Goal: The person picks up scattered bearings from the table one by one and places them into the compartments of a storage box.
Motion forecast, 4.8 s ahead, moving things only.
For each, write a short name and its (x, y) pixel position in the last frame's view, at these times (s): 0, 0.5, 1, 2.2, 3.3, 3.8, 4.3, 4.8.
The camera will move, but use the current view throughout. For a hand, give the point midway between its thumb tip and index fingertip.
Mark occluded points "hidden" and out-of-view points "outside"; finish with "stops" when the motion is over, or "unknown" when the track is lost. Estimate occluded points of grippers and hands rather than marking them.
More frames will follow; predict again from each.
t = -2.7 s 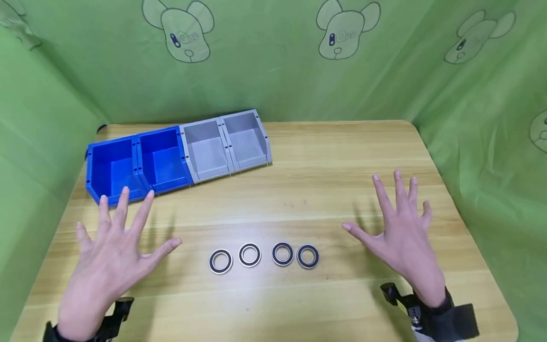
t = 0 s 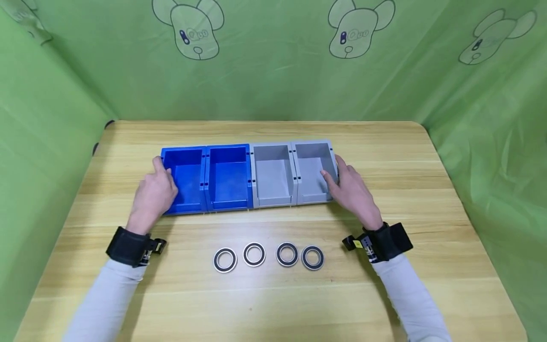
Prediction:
black and silver ring bearing: (313, 257) (313, 257) (313, 257) (312, 255) (318, 249) (327, 225) (335, 197) (331, 187)

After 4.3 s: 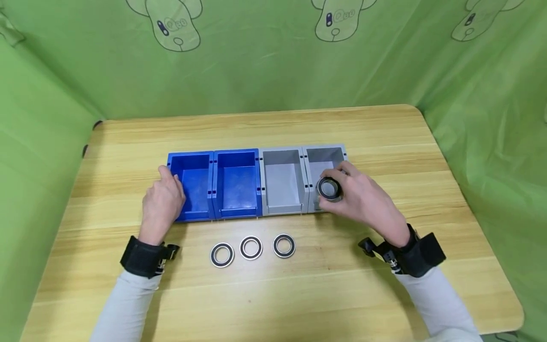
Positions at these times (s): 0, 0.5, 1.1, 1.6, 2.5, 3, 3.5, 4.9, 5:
black and silver ring bearing: (329, 188) (326, 177) (321, 173) stops
right hand: (323, 189) (321, 177) (318, 171) (316, 172) (322, 169) (294, 199) (279, 241) stops

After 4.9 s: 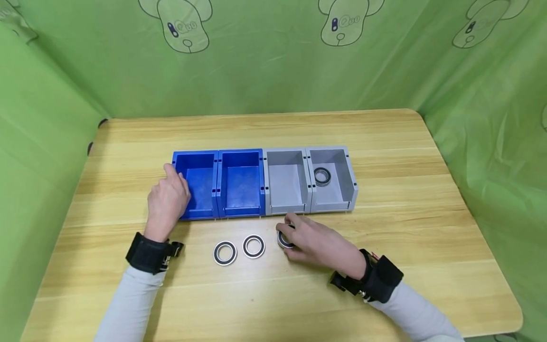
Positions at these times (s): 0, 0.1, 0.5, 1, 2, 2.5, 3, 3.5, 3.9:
black and silver ring bearing: (287, 237) (287, 237) (288, 230) (289, 209) (284, 176) stops
right hand: (286, 241) (286, 239) (285, 232) (284, 210) (280, 177) (275, 177) (277, 180) (277, 180) (282, 170)

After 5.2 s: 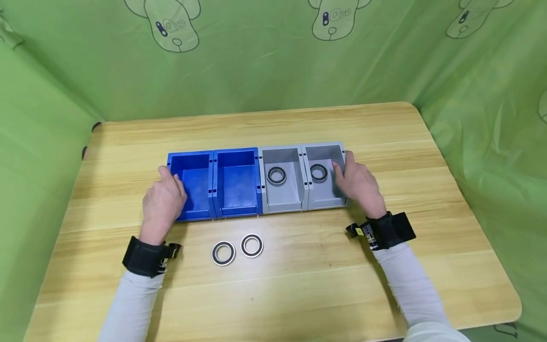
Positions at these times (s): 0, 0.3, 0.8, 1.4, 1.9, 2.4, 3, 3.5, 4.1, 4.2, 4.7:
black and silver ring bearing: (251, 245) (251, 245) (251, 245) (253, 243) (254, 241) (255, 238) (248, 222) (244, 207) (243, 187) (243, 185) (244, 180)
left hand: (174, 178) (176, 181) (257, 219) (264, 251) (262, 251) (264, 247) (257, 227) (251, 215) (250, 195) (250, 193) (252, 184)

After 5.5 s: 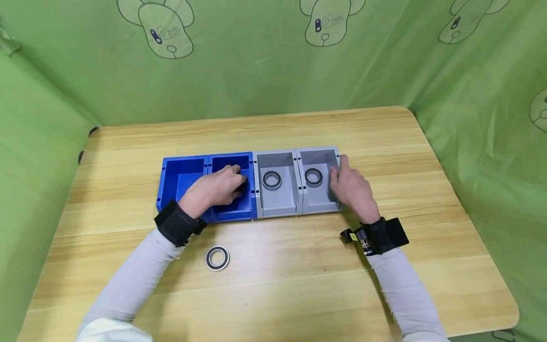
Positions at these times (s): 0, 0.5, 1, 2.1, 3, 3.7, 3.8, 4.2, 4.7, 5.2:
black and silver ring bearing: (218, 258) (218, 258) (218, 258) (218, 258) (219, 258) (220, 261) (220, 261) (209, 251) (192, 233) (181, 210)
left hand: (245, 190) (243, 191) (242, 191) (228, 257) (227, 262) (228, 265) (227, 265) (217, 256) (204, 234) (192, 213)

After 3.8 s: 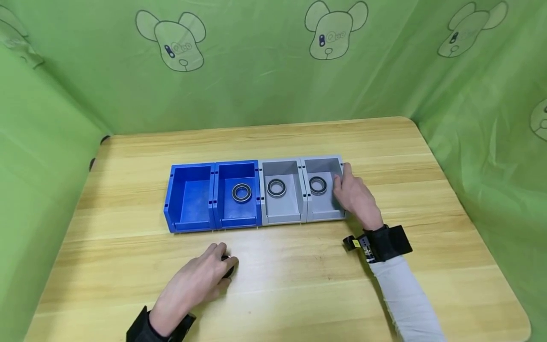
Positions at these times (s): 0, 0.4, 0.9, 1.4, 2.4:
black and silver ring bearing: (225, 266) (215, 256) (199, 237) (188, 215) (196, 193)
left hand: (232, 270) (223, 261) (210, 239) (199, 217) (203, 197)

